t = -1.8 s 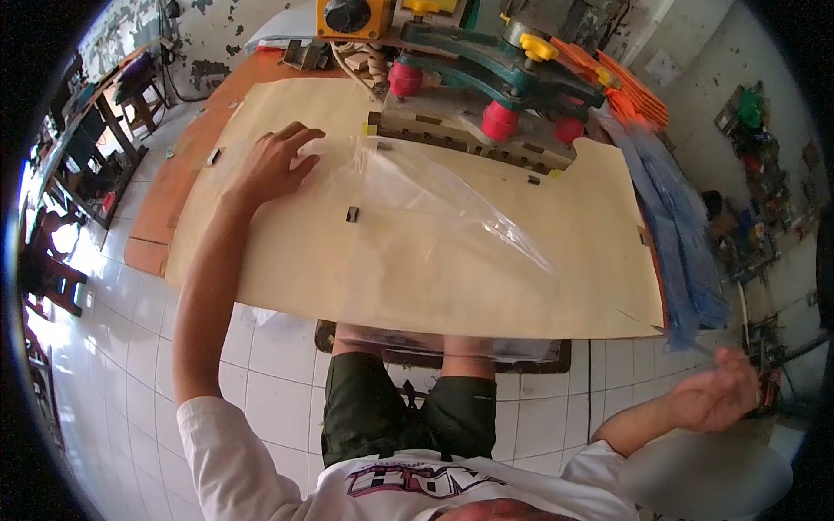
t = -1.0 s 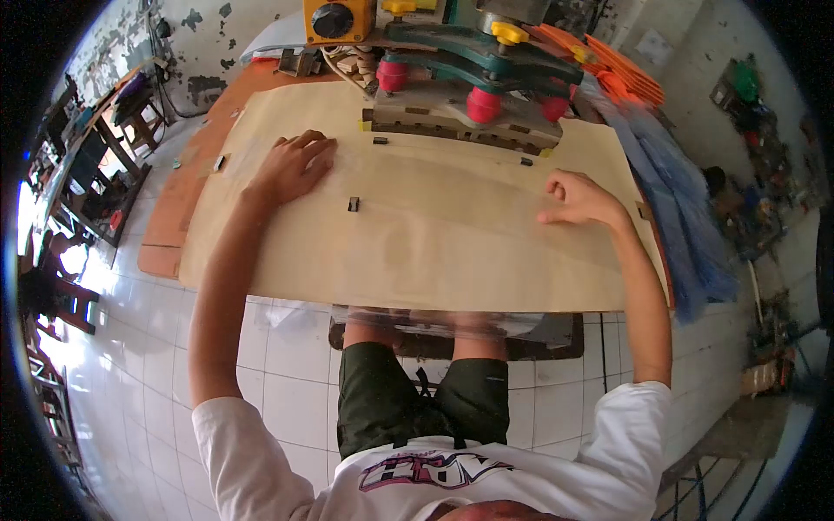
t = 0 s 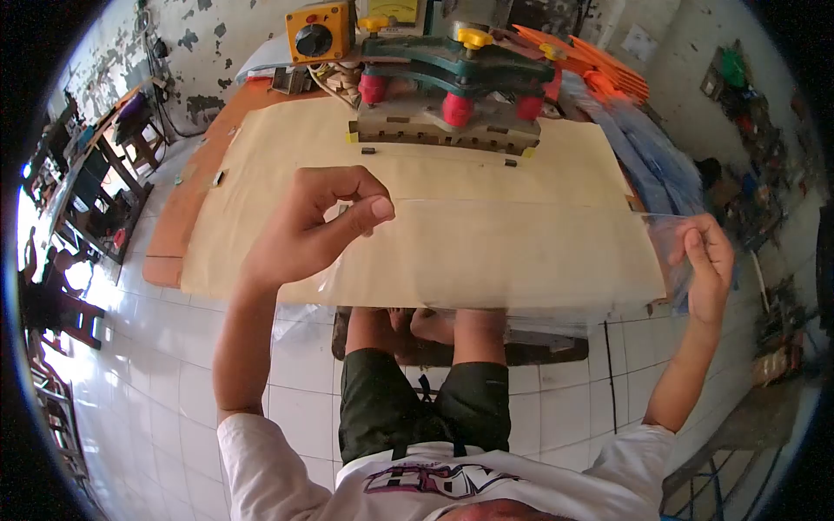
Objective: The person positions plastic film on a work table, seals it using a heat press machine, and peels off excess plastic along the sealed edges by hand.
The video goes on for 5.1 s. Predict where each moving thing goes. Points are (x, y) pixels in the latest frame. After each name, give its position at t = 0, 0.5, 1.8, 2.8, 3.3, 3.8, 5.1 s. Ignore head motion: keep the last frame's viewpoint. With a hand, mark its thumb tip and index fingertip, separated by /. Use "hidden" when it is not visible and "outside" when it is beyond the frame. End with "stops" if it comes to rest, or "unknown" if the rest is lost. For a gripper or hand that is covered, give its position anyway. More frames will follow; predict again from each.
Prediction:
clear plastic film sheet: (502, 264) (490, 281) (518, 263) (457, 365) (576, 348) (654, 326) (449, 238)
left hand: (390, 204)/(382, 216) (368, 194)/(368, 229) (323, 178)/(320, 179) (425, 293)/(449, 270) outside (378, 456)/(417, 428) (395, 196)/(403, 203)
right hand: (693, 229)/(681, 233) (683, 225)/(672, 237) (646, 247)/(644, 245) (488, 367)/(470, 362) (651, 318)/(658, 308) (705, 260)/(707, 255) (490, 194)/(493, 188)

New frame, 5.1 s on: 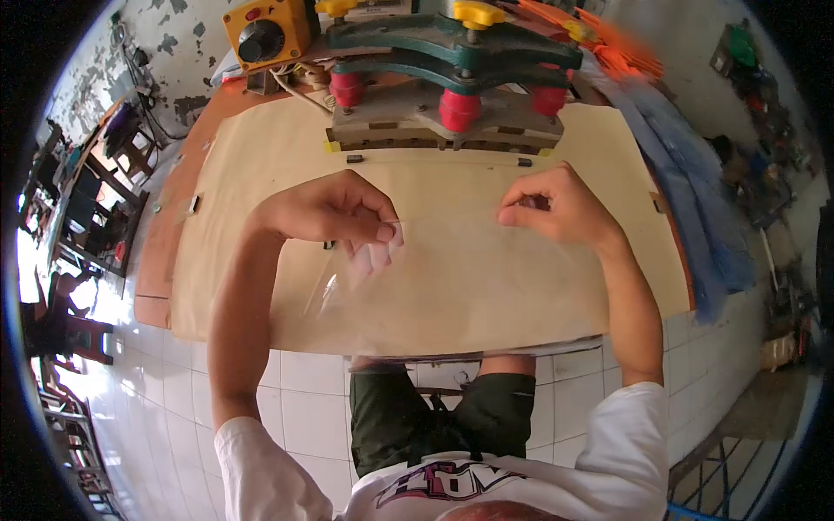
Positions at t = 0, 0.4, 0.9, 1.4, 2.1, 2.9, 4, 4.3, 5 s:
clear plastic film sheet: (456, 284) (455, 282) (445, 266) (456, 255) (446, 253) (445, 243) stops
left hand: (384, 236)/(396, 242) (389, 231)/(392, 240) (370, 199)/(377, 207) (357, 179)/(368, 186) (361, 177)/(374, 180) (362, 176)/(372, 176) (363, 173)/(368, 174) (363, 171)/(367, 175) (369, 176)/(371, 170)
right hand: (505, 223)/(508, 212) (518, 210)/(524, 216) (545, 193)/(550, 205) (567, 179)/(570, 191) (571, 177)/(576, 191) (563, 180)/(568, 191) (550, 178)/(556, 188) (550, 178)/(557, 189) unknown

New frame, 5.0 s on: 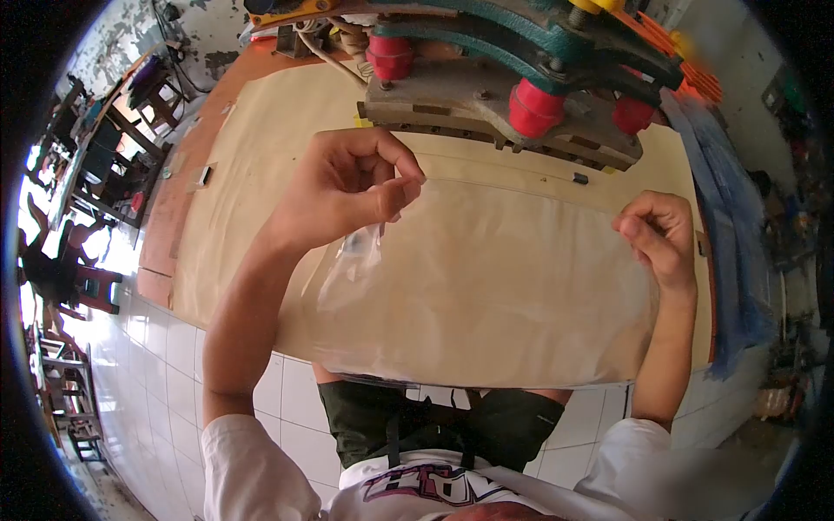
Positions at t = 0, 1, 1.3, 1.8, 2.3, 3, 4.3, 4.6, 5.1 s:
clear plastic film sheet: (493, 287) (498, 283) (505, 282) (513, 286) (519, 292) (529, 286) (522, 292) (531, 294) (532, 293)
left hand: (409, 188)/(413, 180) (411, 186)/(414, 174) (411, 189)/(420, 178) (428, 207)/(444, 185) (438, 217)/(442, 219) (350, 163)/(358, 170) (366, 181)/(366, 186) (368, 192)/(360, 199) (369, 191)/(362, 196)

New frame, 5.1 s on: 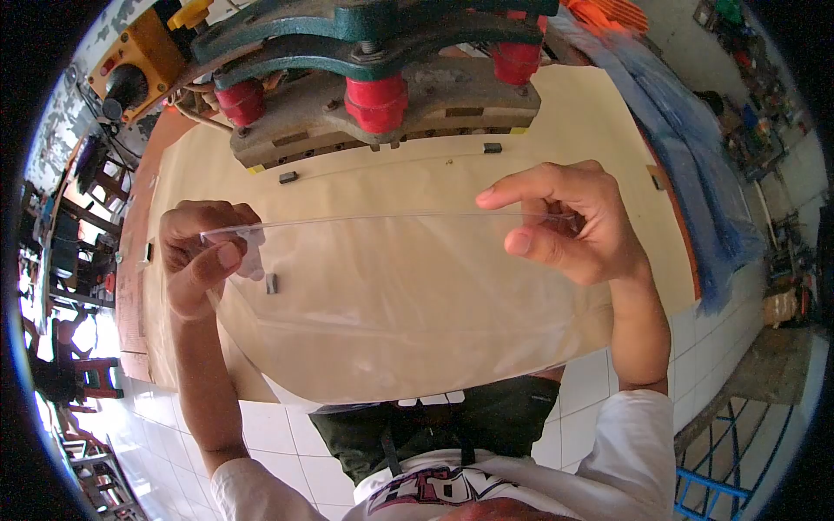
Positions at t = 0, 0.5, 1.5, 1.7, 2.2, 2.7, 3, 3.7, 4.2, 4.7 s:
clear plastic film sheet: (407, 306) (410, 305) (415, 303) (416, 303) (422, 299) (430, 300) stops
left hand: (228, 252)/(230, 255) (231, 253)/(232, 255) (230, 259)/(233, 258) (231, 259)/(232, 258) (214, 238)/(218, 242) (188, 229)/(195, 219) (188, 226)/(196, 216) (186, 214)/(193, 211) (179, 209)/(190, 218) (180, 214)/(188, 224)
right hand: (507, 250)/(491, 202) (513, 251)/(492, 214) (515, 235)/(487, 197) (516, 232)/(488, 197) (542, 213)/(549, 209) (553, 209)/(553, 205) (563, 225)/(567, 220) (585, 221)/(576, 212) (580, 206)/(576, 204) (584, 209)/(576, 201)

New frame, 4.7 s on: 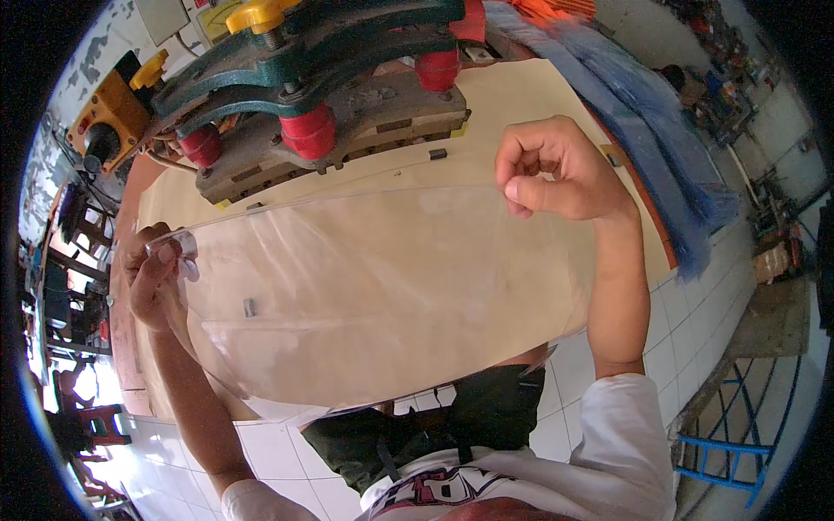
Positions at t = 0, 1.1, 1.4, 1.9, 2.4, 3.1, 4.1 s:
right hand: (511, 195)/(505, 189) (517, 199)/(522, 191) (519, 205)/(518, 194) (520, 202)/(526, 191) (520, 203)/(525, 193) (514, 205)/(505, 194) (506, 204)/(504, 193)

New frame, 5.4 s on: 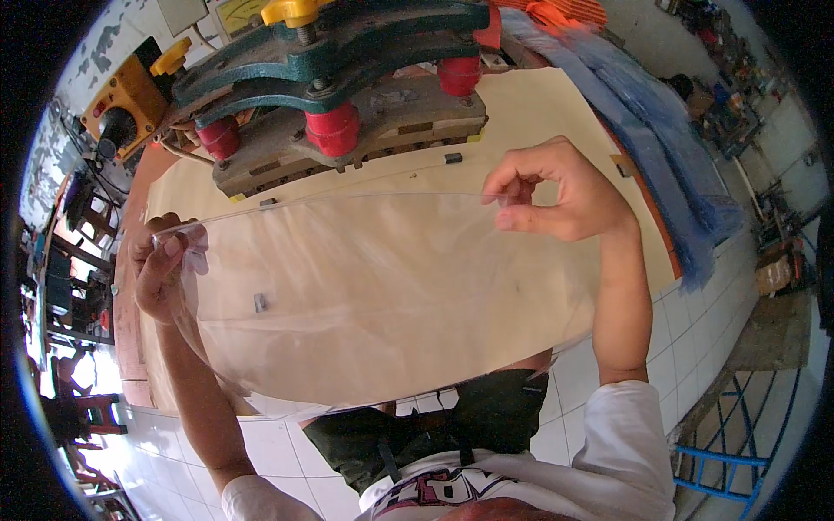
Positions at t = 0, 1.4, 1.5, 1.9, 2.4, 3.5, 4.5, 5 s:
clear plastic film sheet: (384, 300) (384, 294) (384, 294) (384, 296) (395, 311) (264, 360) (261, 355) (255, 354)
left hand: (167, 245)/(180, 247) (177, 242)/(188, 248) (178, 243)/(190, 251) (186, 246)/(192, 257) (215, 256)/(227, 260) (213, 283)/(229, 282) (202, 283)/(209, 281) (195, 274)/(206, 275)
right hand: (502, 221)/(496, 203) (505, 200)/(477, 172) (511, 200)/(475, 176) (537, 228)/(479, 189) (509, 186)/(495, 171) unknown

